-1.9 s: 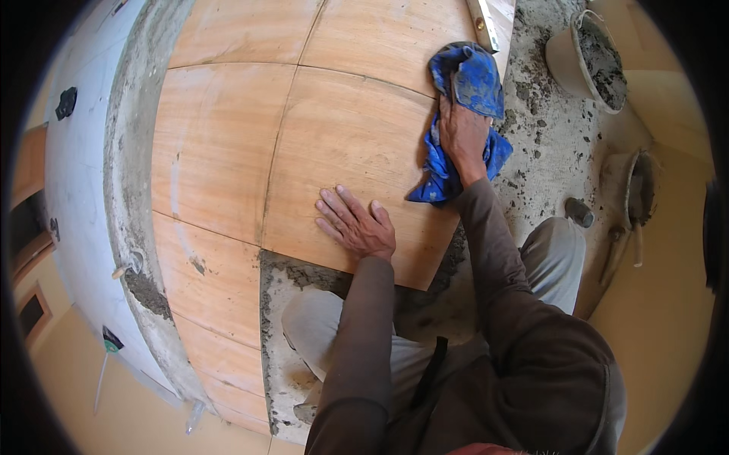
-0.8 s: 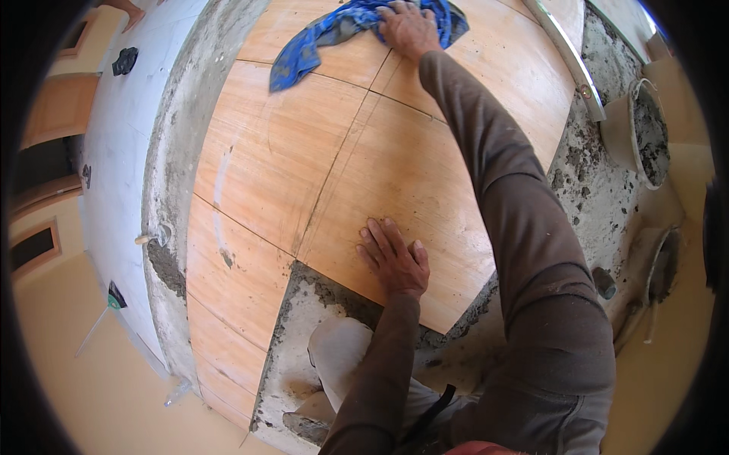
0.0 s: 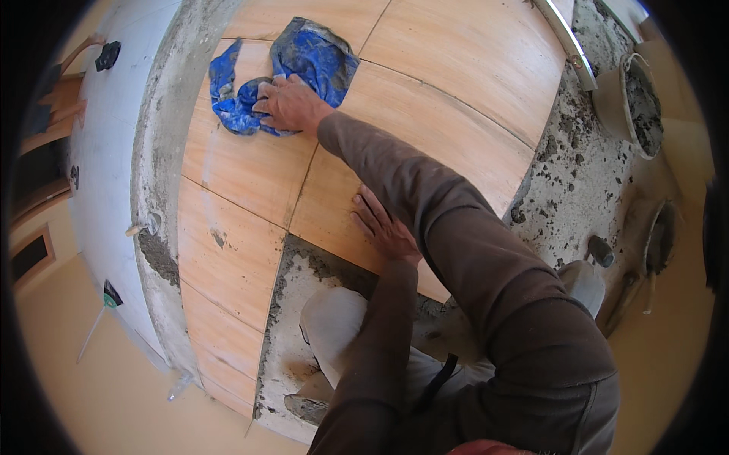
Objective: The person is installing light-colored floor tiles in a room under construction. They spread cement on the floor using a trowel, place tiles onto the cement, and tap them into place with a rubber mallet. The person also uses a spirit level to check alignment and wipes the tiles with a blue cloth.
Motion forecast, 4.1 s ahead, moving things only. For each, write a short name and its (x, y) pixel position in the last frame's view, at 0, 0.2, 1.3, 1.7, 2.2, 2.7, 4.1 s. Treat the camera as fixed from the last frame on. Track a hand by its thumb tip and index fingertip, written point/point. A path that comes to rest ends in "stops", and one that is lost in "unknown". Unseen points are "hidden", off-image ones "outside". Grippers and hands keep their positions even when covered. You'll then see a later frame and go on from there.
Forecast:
blue cloth: (287, 75) (346, 56) (390, 118) (297, 235) (291, 218) (384, 50) (522, 49)
left hand: (411, 214)/(382, 191) (406, 208)/(372, 188) (412, 203)/(377, 181) (410, 209)/(380, 188) (412, 200)/(382, 180) (408, 205)/(379, 184) (397, 211)/(368, 190)
right hand: (265, 119)/(264, 110) (354, 68)/(355, 57) (375, 137)/(362, 107) (293, 252)/(283, 246) (286, 243)/(277, 232) (393, 37)/(393, 18) (520, 33)/(525, 23)

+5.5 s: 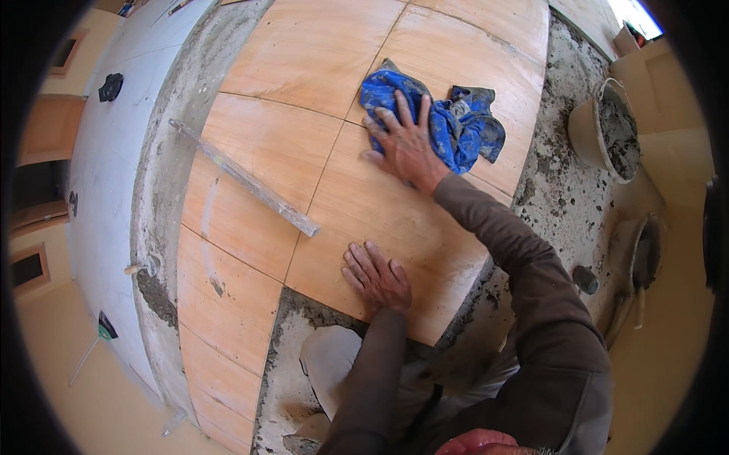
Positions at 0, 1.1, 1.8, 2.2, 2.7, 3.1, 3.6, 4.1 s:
blue cloth: (439, 119) (536, 58) (311, 113) (392, 132) (424, 161) (432, 197) (423, 219) (355, 277)
left hand: (395, 261)/(367, 243) (399, 263)/(372, 246) (393, 265)/(366, 246) (392, 261)/(365, 242) (399, 256)/(371, 237) (400, 251)/(373, 231) (268, 328)/(241, 295) (283, 409)/(253, 374)
right hand: (366, 151)/(368, 117) (529, 43)/(539, 43) (296, 139)/(283, 127) (408, 155)/(395, 138) (410, 185)/(392, 172) (404, 211)/(394, 189) (422, 198)/(410, 159) (369, 311)/(348, 298)

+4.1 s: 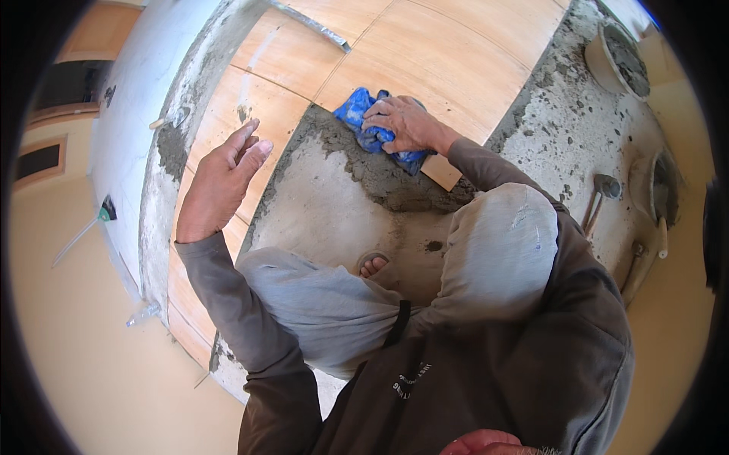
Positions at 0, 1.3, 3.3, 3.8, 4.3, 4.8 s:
blue cloth: (376, 127) (572, 63) (226, 136) stops
metal spirit level: (308, 20) (308, 20) outside (421, 59) (453, 56) (434, 62)
left hand: (265, 143)/(249, 125) (310, 117)/(299, 128) (216, 37)/(250, 5) (127, 103)/(125, 89) (438, 140)/(419, 114) (398, 124)/(389, 111)
right hand: (385, 146)/(367, 125) (583, 48)/(590, 43) (258, 26)/(279, 18) (500, 139)/(505, 123) (436, 105)/(448, 102) (532, 195)/(532, 182)

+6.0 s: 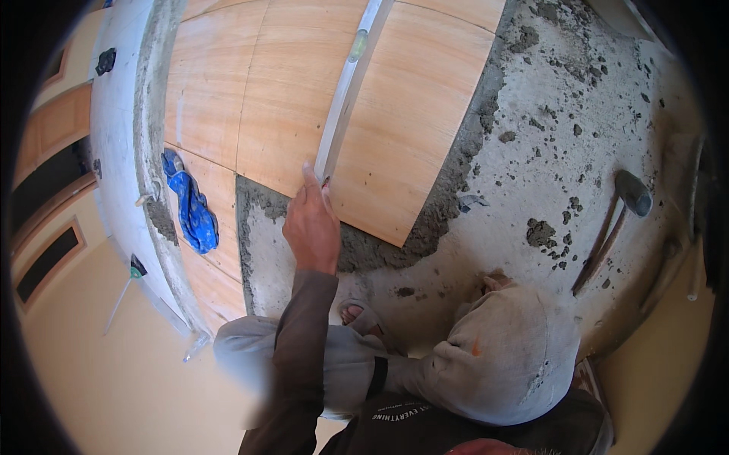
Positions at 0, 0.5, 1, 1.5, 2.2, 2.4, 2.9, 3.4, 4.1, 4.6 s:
metal spirit level: (354, 57) (348, 76) (209, 116) (208, 164) stops
rubber mallet: (622, 210) (622, 210) (622, 203) (643, 173) (370, 193) (367, 192) (347, 215) (356, 209) (356, 211) (352, 186)
left hand: (325, 191)/(306, 165) (320, 185)/(309, 166) (214, 153)/(202, 148) (322, 182)/(286, 154) (331, 177)/(292, 156) (333, 174)/(294, 152) (335, 173)/(297, 152) (332, 172)/(294, 152) stops
right hand: (484, 328)/(489, 313) (487, 326)/(495, 310) (597, 246)/(613, 239) (607, 232)/(618, 222) (438, 226)/(454, 211) (440, 268)/(450, 220) (408, 250)/(425, 228) (424, 223)/(439, 207) (423, 230)/(441, 216) (419, 226)/(439, 211)

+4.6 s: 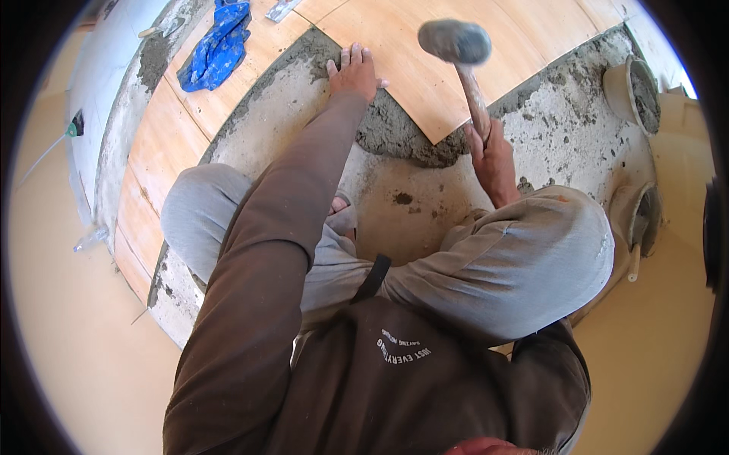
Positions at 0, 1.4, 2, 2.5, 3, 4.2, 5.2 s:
rubber mallet: (462, 66) (439, 68) (487, 93) (555, 105) (536, 72) (502, 58) (594, 245)
left hand: (384, 79)/(364, 48) (394, 83)/(374, 48) (395, 85)/(390, 51) (426, 100)/(416, 61) (426, 95)/(417, 56) (424, 101)/(412, 62) outside
right hand: (468, 128)/(481, 129) (461, 122)/(475, 122) (463, 144)/(470, 153) (500, 136)/(487, 141) (500, 111)/(498, 121) (486, 130)/(498, 134) (633, 239)/(636, 248)

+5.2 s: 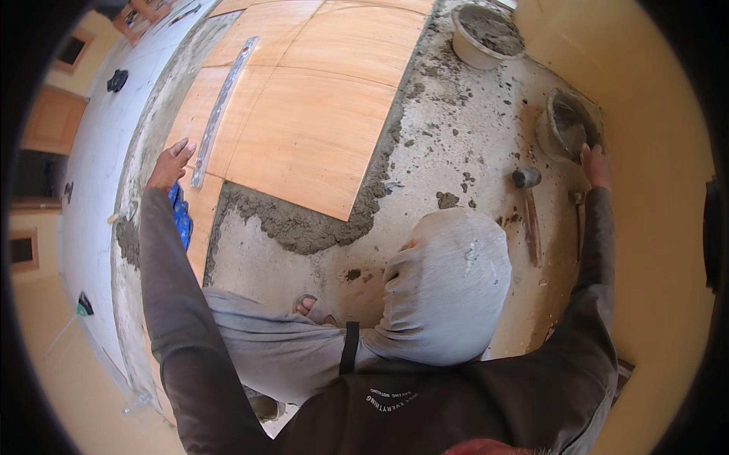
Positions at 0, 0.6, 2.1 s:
wooden-handled trowel: (579, 143) (586, 171) (305, 178)
left hand: (193, 144)/(185, 140) (211, 194)/(205, 191) (207, 191)/(205, 188)
right hand: (588, 147)/(597, 150) (589, 191)/(596, 185) (427, 149)/(432, 150)

